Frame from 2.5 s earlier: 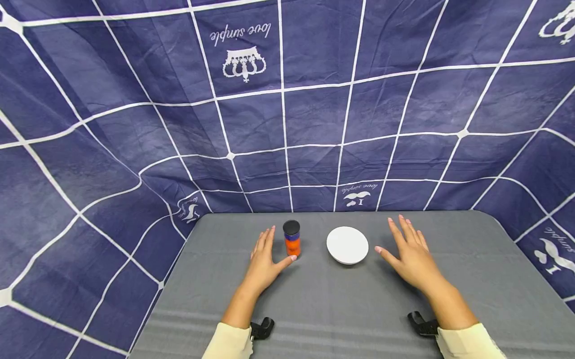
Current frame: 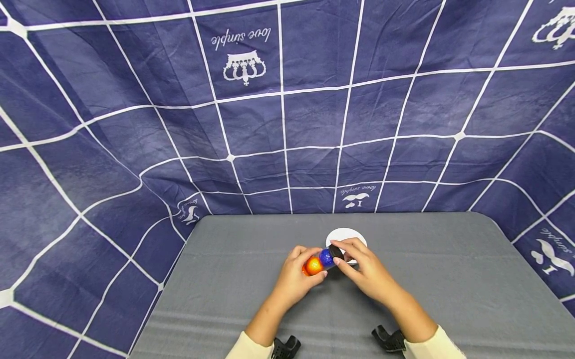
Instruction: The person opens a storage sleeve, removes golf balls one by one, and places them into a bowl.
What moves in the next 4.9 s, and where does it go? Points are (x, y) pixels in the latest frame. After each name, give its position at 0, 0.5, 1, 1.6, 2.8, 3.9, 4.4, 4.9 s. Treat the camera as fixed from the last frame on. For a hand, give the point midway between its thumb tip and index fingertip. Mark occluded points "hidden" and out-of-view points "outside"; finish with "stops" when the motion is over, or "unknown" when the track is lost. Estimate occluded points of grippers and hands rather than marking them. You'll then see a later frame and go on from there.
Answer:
black round cap: (336, 253) (336, 253) (336, 254) (344, 256) (360, 241) (387, 255) stops
blue golf ball: (326, 258) (326, 260) (327, 260) (329, 261) (319, 252) stops
orange golf ball: (314, 265) (314, 266) (315, 267) (316, 268) (307, 260) stops
orange golf ball: (306, 270) (305, 271) (306, 272) (307, 273) (299, 265) stops
left hand: (323, 266) (323, 266) (323, 266) (326, 268) (316, 259) stops
right hand: (331, 255) (330, 254) (330, 255) (339, 250) (355, 245) (381, 258) (382, 261) (382, 254)

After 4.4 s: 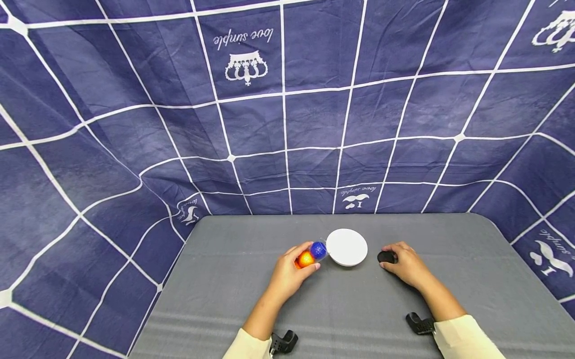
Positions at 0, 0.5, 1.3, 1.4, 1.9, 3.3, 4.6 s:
clear plastic storage sleeve: (309, 257) (310, 257) (309, 257) (311, 258) (317, 265) stops
blue golf ball: (318, 250) (318, 251) (318, 251) (320, 252) (327, 261) (333, 267) (336, 266)
orange golf ball: (306, 258) (307, 259) (307, 258) (308, 259) (314, 266) stops
left hand: (314, 257) (314, 257) (315, 258) (315, 258) (322, 266) (318, 270) (320, 270)
right hand: (382, 262) (382, 255) (359, 250) (356, 252) (339, 260) (332, 270) (336, 267)

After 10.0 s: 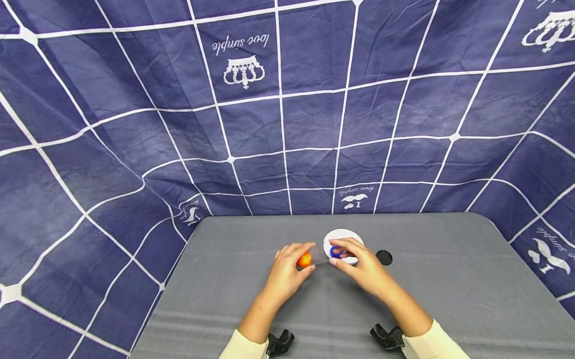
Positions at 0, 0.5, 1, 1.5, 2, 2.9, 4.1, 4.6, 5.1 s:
orange golf ball: (305, 260) (307, 261) (306, 258) (303, 250) (328, 257) (328, 257) (336, 249) stops
orange golf ball: hidden hidden hidden (284, 248) (313, 259) (312, 261) hidden hidden hidden

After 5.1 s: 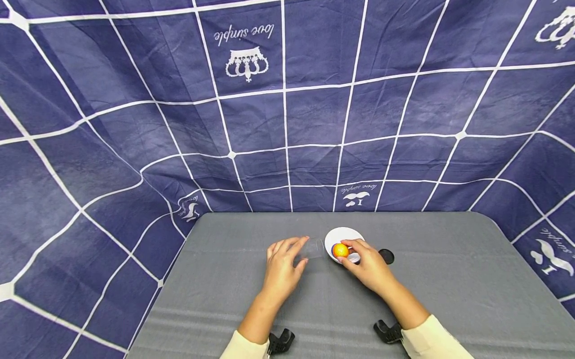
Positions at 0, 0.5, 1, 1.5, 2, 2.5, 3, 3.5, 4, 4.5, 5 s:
orange golf ball: hidden hidden hidden hidden hidden hidden hidden (282, 238) (283, 237) (314, 248) (329, 254)

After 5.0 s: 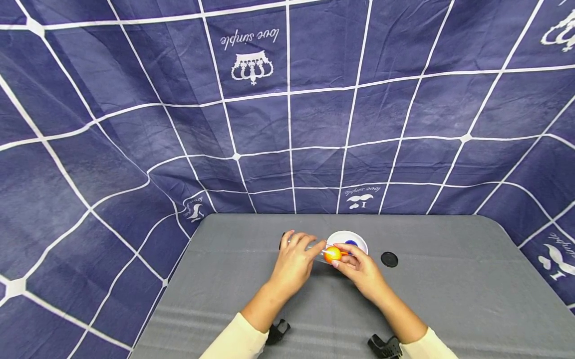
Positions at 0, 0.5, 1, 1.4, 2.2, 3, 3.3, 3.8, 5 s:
clear plastic storage sleeve: (311, 249) (312, 252) (308, 254) (302, 252) (293, 253) (291, 251) (290, 249) (291, 250) (298, 254)
orange golf ball: (332, 255) (334, 253) (336, 248) (340, 241) (348, 246) (352, 255) (351, 255) (351, 258) (348, 259)
left hand: (315, 253) (316, 253) (317, 254) (309, 251) (300, 251) stops
right hand: (332, 259) (334, 257) (336, 252) (339, 246) (347, 250) (350, 259) (349, 259) (348, 261) (348, 256)

